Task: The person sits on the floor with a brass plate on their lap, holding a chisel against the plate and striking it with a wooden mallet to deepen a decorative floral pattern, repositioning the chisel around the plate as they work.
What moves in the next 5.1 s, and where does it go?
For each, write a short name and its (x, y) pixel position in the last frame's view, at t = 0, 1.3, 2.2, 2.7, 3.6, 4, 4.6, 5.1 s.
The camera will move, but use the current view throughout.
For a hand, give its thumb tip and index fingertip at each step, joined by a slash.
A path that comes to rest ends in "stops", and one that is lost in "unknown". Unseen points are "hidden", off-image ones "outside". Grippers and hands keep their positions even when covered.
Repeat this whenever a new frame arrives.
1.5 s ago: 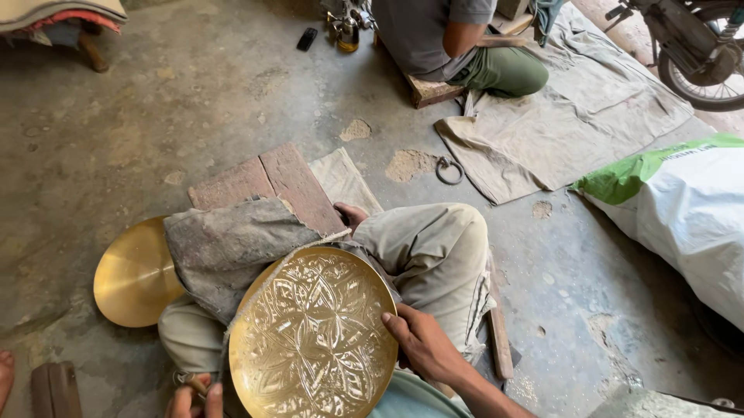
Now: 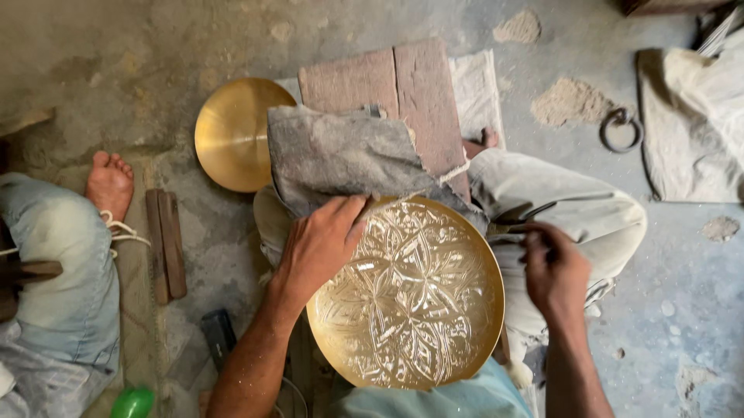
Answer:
engraved brass plate: (406, 293) (418, 277) stops
metal chisel: hidden (258, 225) (334, 208) (400, 174) (403, 173) (405, 173) (410, 174) (412, 174)
wooden mallet: hidden hidden hidden hidden (503, 156) (521, 125) (544, 118) (520, 149)
white rope: (430, 188) (372, 190) (413, 227) (430, 195) stops
left hand: (369, 214)/(365, 190) (276, 239)/(280, 249) (353, 218)/(340, 210) (415, 187)/(401, 170) (411, 191)/(404, 173) (419, 188)/(408, 172) (420, 189)/(412, 168) (420, 189)/(413, 166)
right hand: (521, 239)/(519, 228) (477, 168)/(474, 170) (488, 185)/(484, 178) (494, 294)/(499, 271) (535, 166)/(526, 137) (550, 144)/(521, 119) (538, 152)/(550, 111) (556, 162)/(542, 131)

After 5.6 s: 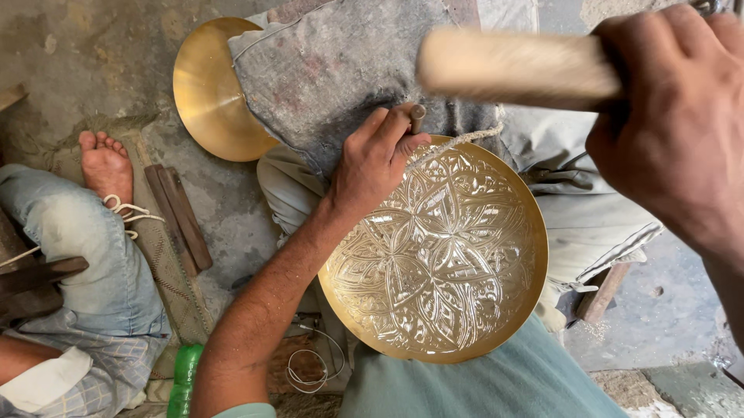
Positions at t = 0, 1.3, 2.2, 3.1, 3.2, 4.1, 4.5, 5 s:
metal chisel: (416, 118) (420, 113) (427, 124) (405, 123) (409, 126) (419, 128) (422, 128) (394, 127)
wooden mallet: (570, 72) (598, 157) (568, 141) (589, 134) (592, 136) (567, 114) (566, 122) (579, 171)
left hand: (428, 139)/(416, 113) (426, 137)/(424, 98) (417, 143)/(430, 109) (416, 142)/(412, 108) (417, 145)/(415, 111) (416, 149)/(420, 116) stops
right hand: (615, 97)/(609, 54) (558, 201)/(595, 149) (576, 185)/(597, 116) (603, 175)/(614, 105) (610, 173)/(618, 98) (581, 143)/(578, 94) (577, 155)/(577, 106) (575, 173)/(571, 122)

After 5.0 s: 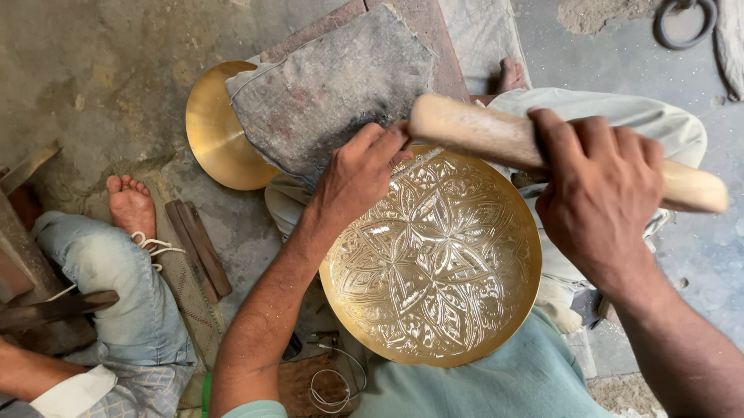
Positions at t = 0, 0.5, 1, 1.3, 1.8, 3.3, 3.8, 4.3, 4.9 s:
metal chisel: (387, 133) (357, 133) (398, 138) (401, 137) (400, 136) hidden hidden hidden hidden
wooden mallet: (564, 153) (575, 134) (548, 116) (523, 98) (549, 134) (616, 164) (621, 166) (622, 171) (618, 178)
white rope: (418, 161) (418, 161) (418, 161) (418, 161) (418, 161) (418, 161) (418, 161) (418, 161) (405, 188)
left hand: (408, 153)/(412, 124) (377, 147)/(364, 129) (400, 158)/(395, 128) (400, 157)/(396, 127) (399, 158)/(396, 127) (330, 287)/(317, 280) (362, 294)/(351, 286) (336, 241)/(331, 232) (256, 243)/(246, 237)
right hand: (561, 156)/(549, 108) (592, 173)/(588, 114) (564, 146)/(567, 92) (542, 134)/(538, 84) (545, 151)/(543, 102) (590, 186)/(617, 167) (593, 187)/(621, 170) (597, 198)/(628, 169) (591, 201)/(626, 169)

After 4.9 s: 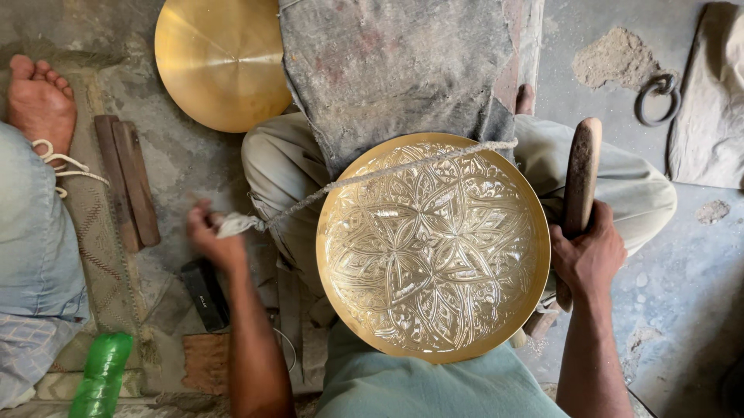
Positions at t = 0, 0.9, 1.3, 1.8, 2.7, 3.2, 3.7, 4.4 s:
metal chisel: hidden (429, 125) hidden hidden (422, 140) (420, 136) (418, 132) hidden
wooden mallet: (578, 209) (604, 159) (576, 168) (574, 169) (566, 153) (562, 173) (575, 143) (554, 171)
white rope: (384, 172) (500, 160) stops
left hand: (208, 190)/(197, 180) (414, 135)/(435, 108) (409, 140)/(437, 115) (406, 145)/(434, 118) (408, 149)/(431, 120) (409, 147)/(424, 121) stops
right hand: (552, 223)/(585, 202) (570, 208)/(611, 160) (574, 168)/(580, 133) (573, 174)/(578, 138) (557, 178)/(576, 138) (558, 179)/(569, 140) (560, 174)/(570, 140) (551, 181)/(559, 140)

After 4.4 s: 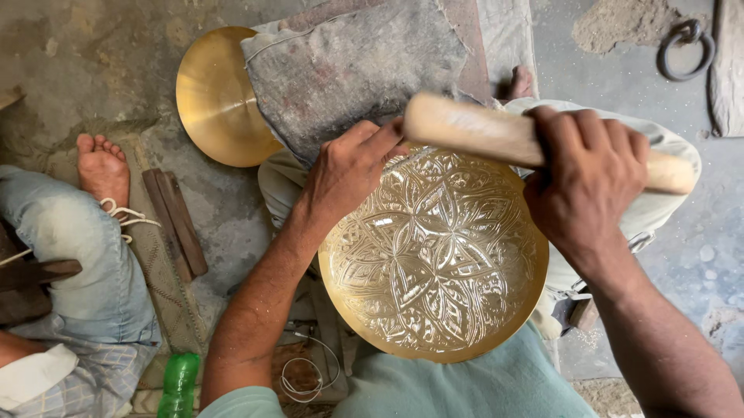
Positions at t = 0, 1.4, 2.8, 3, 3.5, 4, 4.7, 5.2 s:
metal chisel: hidden (407, 141) (405, 148) (404, 144) (301, 146) (302, 282) (421, 101) (474, 133)
wooden mallet: (546, 142) (536, 133) (527, 131) (523, 123) (571, 170) (546, 279) (622, 218) (631, 183)
left hand: (399, 148)/(406, 119) (401, 156)/(404, 128) (393, 161)/(401, 136) (393, 161)/(400, 136) (333, 161)/(319, 147) (306, 292)/(306, 273) (426, 131)/(421, 92) (467, 148)/(477, 120)
right hand: (547, 152)/(543, 109) (554, 149)/(548, 110) (557, 154)/(551, 113) (551, 150)/(544, 114) (560, 210)/(570, 170) (523, 313)/(537, 270) (578, 257)/(603, 232) (604, 217)/(653, 171)

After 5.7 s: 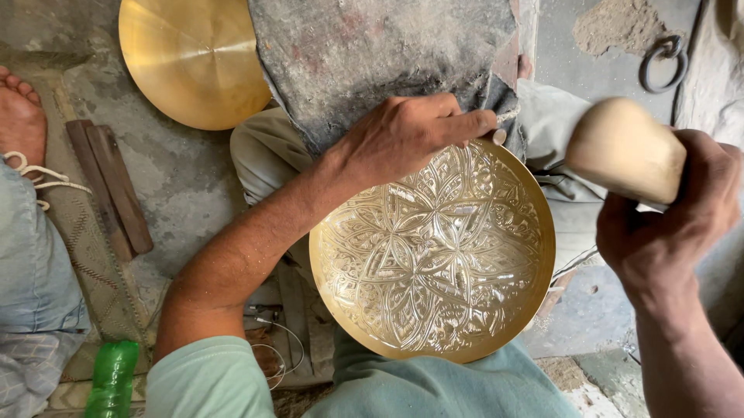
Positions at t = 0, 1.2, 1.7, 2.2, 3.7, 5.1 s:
engraved brass plate: (432, 246) (430, 240) (431, 253) (438, 267) stops
metal chisel: (495, 136) (328, 157) (326, 111) (322, 51) (324, 120) (466, 116)
wooden mallet: (634, 163) hidden hidden hidden hidden (657, 135)
grey cloth: (384, 52) (384, 52) (402, 34) (406, 108) stops
left hand: (456, 119)/(495, 120) (329, 177)/(322, 143) outside (327, 66)/(322, 70) (352, 146)/(334, 137) (448, 133)/(466, 104)
right hand: (639, 164)/(662, 143) (506, 240)/(501, 221) (529, 246)/(511, 231) (544, 254)/(538, 206) (534, 164)/(528, 152) (638, 174)/(684, 130)

